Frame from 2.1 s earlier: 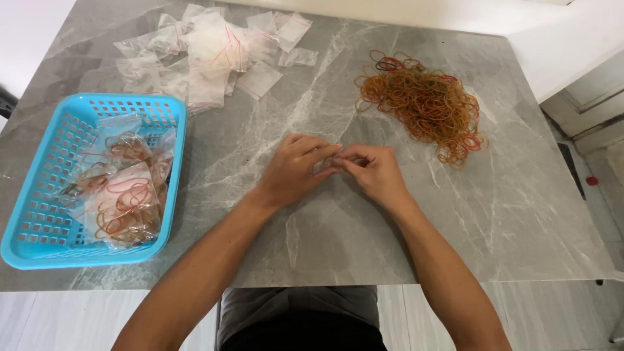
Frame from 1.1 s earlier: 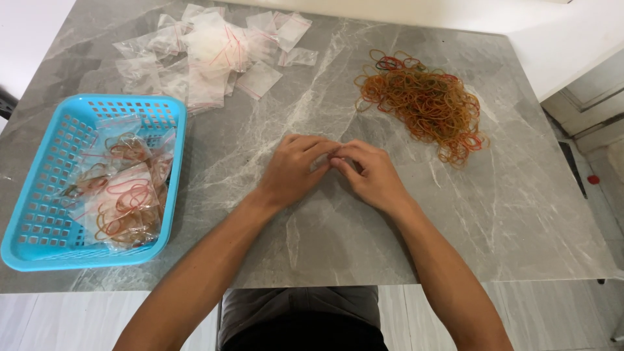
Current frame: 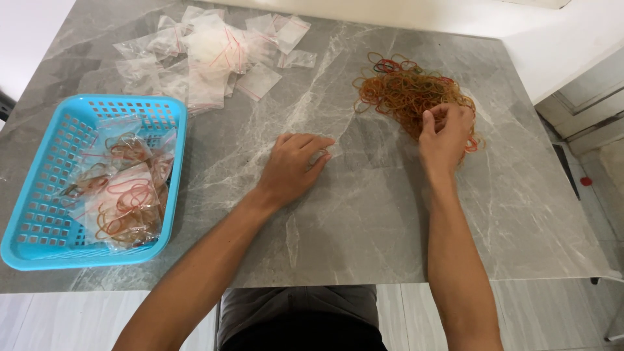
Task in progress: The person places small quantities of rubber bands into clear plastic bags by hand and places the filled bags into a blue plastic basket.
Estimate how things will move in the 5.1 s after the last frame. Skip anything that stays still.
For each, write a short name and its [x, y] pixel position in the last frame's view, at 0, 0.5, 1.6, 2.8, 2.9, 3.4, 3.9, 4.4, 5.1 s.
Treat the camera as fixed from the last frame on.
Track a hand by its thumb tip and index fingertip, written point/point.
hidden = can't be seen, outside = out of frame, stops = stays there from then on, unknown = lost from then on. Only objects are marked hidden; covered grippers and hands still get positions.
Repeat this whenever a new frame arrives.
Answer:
thin rubber band: [432, 115] [416, 118] [327, 151] hidden hidden hidden hidden hidden hidden
left hand: [327, 156]/[333, 142] [327, 156]/[333, 143] [327, 158]/[332, 141] [335, 156]/[335, 146] [334, 157]/[335, 146] [331, 155]/[331, 141] [332, 153]/[331, 144] [333, 149]/[337, 145] [327, 142]/[335, 140]
right hand: [430, 113]/[434, 114] [416, 113]/[424, 112] [329, 151]/[327, 149] [337, 161]/[325, 160] [336, 161]/[327, 154] [336, 156]/[328, 153] [336, 149]/[331, 150] [333, 158]/[330, 152] [339, 154]/[340, 146]

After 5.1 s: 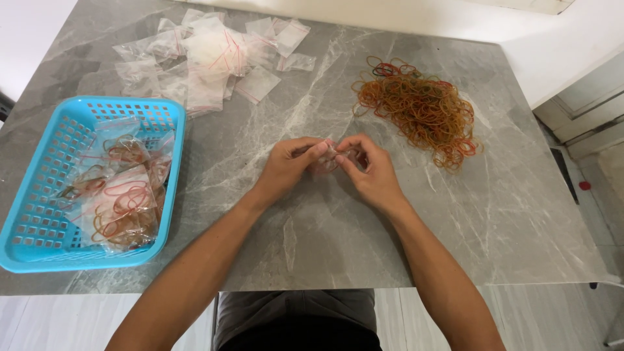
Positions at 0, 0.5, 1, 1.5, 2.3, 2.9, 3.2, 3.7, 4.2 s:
thin rubber band: hidden hidden hidden [426, 132] [396, 127] [352, 140] [331, 152] hidden hidden
left hand: [325, 145]/[334, 143] [319, 139]/[333, 140] [334, 159]/[334, 139] [334, 159]/[330, 139] [334, 157]/[330, 141] [335, 165]/[332, 143] stops
right hand: [337, 157]/[338, 149] [340, 153]/[340, 138] [340, 153]/[344, 133] [427, 129]/[431, 130] [399, 124]/[401, 118] [360, 135]/[365, 129] [333, 156]/[336, 148] [331, 162]/[327, 156] [340, 155]/[339, 151]

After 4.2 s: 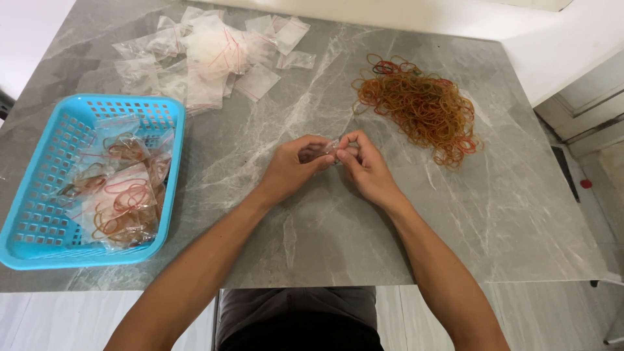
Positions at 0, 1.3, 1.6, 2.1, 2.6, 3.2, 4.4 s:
small clear zip bag: [324, 151] [323, 153] [320, 156] [313, 151] [311, 152] [312, 153] [316, 155]
thin rubber band: hidden hidden hidden hidden [423, 144] [393, 132] [343, 147]
left hand: [336, 160]/[334, 143] [333, 165]/[333, 143] [332, 163]/[333, 144] [325, 151]/[325, 141] [325, 151]/[323, 141] [325, 151]/[323, 142] [328, 157]/[328, 145]
right hand: [340, 152]/[340, 148] [342, 148]/[337, 148] [336, 158]/[332, 154] [423, 134]/[429, 132] [425, 144]/[429, 145] [391, 135]/[398, 124] [347, 143]/[350, 147]

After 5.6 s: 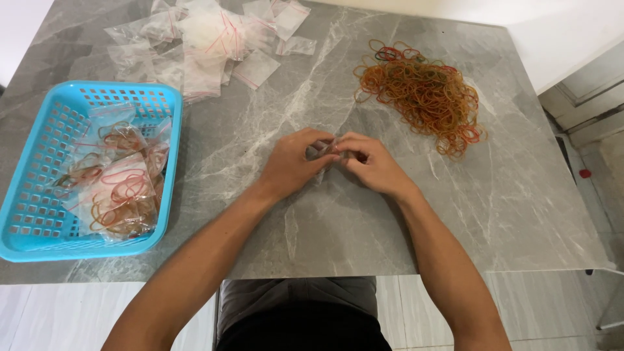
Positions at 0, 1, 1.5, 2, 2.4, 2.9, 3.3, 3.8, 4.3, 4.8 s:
small clear zip bag: [324, 150] [329, 159] [326, 159] [328, 160] [325, 158] [326, 158] [324, 162] [324, 166] [328, 165] [331, 169]
left hand: [338, 157]/[337, 138] [333, 148]/[340, 142] [331, 152]/[329, 143] [335, 151]/[333, 144] [334, 149]/[331, 142] stops
right hand: [338, 158]/[327, 153] [348, 150]/[337, 149] [338, 165]/[339, 160] [344, 155]/[344, 138] [339, 155]/[336, 146] [338, 153]/[338, 136] [338, 153]/[340, 143] [339, 152]/[337, 148] [341, 148]/[342, 139] [340, 148]/[340, 149]

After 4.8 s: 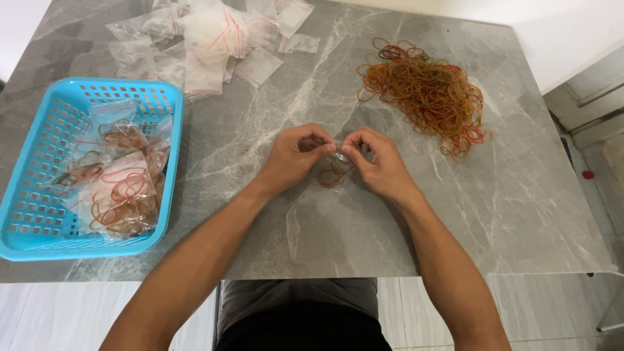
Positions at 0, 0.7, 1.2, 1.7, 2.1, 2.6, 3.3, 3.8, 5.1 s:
small clear zip bag: [333, 169] [333, 165] [330, 165] [329, 164] [328, 162] [266, 133] [131, 194] stops
small clear zip bag: [258, 66] [258, 66] [258, 66] [258, 66] [258, 66] [258, 66] [258, 66] [262, 73] [313, 126]
left hand: [336, 146]/[335, 143] [333, 145]/[330, 152] [332, 144]/[327, 152] [331, 141]/[319, 157] [333, 142]/[323, 156] [314, 121]/[311, 142] [322, 143]/[310, 149] [267, 104]/[265, 118] [313, 127]/[308, 136]
right hand: [343, 148]/[343, 149] [341, 146]/[340, 163] [331, 156]/[330, 165] [321, 160]/[326, 163] [328, 156]/[328, 161] [275, 130]/[264, 130] [198, 77]/[194, 70] [256, 101]/[255, 77] [314, 134]/[317, 133]

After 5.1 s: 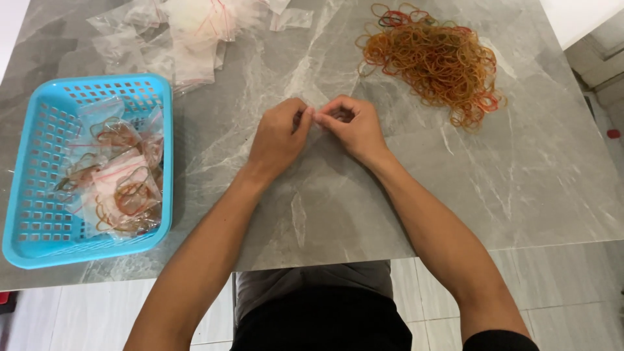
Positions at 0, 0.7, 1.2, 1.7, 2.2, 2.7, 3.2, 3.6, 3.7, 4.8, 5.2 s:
small clear zip bag: [311, 109] [312, 112] [314, 108] [324, 110] [327, 115] [320, 116] [317, 117] [319, 120] [319, 120] [319, 123] [315, 125]
thin rubber band: hidden hidden hidden hidden hidden hidden hidden [425, 73] [424, 73] [368, 83] [324, 124]
left hand: [312, 109]/[307, 120] [313, 122]/[307, 122] [309, 118]/[304, 112] [318, 116]/[320, 111] [335, 139]/[332, 92] [332, 130]/[327, 96] [326, 127]/[323, 101] [328, 128]/[326, 105] [329, 128]/[327, 106] [330, 130]/[328, 106] [329, 134]/[329, 106]
right hand: [314, 117]/[317, 115] [322, 115]/[321, 106] [330, 109]/[327, 100] [338, 110]/[336, 107] [337, 107]/[339, 104] [327, 111]/[332, 104] [412, 83]/[421, 65] [427, 70]/[426, 69] [430, 69]/[429, 68] [367, 78]/[371, 84] [320, 124]/[328, 108]

